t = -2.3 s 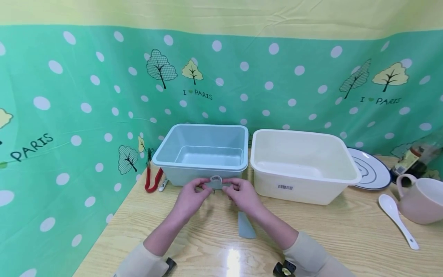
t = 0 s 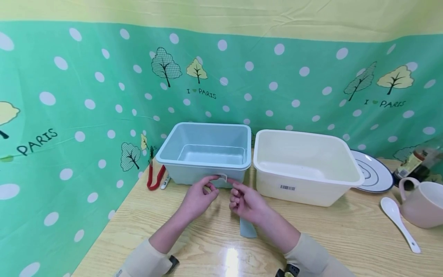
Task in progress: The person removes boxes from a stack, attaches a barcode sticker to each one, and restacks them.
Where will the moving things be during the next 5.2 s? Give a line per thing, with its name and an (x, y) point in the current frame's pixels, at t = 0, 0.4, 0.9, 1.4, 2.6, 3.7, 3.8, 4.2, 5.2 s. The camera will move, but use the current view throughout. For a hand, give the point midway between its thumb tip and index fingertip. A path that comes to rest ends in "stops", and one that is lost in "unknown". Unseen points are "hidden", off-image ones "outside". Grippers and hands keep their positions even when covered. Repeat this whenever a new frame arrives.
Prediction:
white plastic box: (303, 166) (303, 166) (303, 166) (303, 166) (303, 167) (311, 174) (311, 174) (311, 174) (315, 171)
left hand: (216, 186) (217, 186) (215, 186) (221, 186) (261, 167) (263, 169) (264, 169) (267, 169) (270, 163)
right hand: (229, 183) (229, 184) (226, 185) (251, 185) (357, 170) (370, 169) (368, 170) (361, 178) (369, 176)

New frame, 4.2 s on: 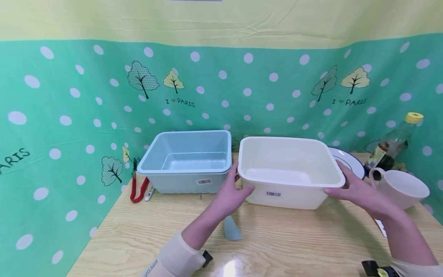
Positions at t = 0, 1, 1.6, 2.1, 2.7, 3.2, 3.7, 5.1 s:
white plastic box: (287, 172) (290, 170) (294, 156) (287, 142) (257, 133) (238, 133) (215, 131) (186, 137)
left hand: (244, 171) (245, 165) (243, 149) (230, 135) (200, 126) (181, 127) (159, 125) (133, 130)
right hand: (330, 173) (336, 170) (345, 155) (340, 140) (306, 128) (282, 126) (257, 122) (223, 129)

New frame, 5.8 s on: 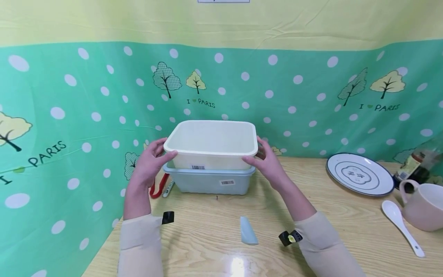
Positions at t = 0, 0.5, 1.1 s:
left hand: (168, 145) (174, 152) (174, 150)
right hand: (248, 145) (249, 153) (259, 150)

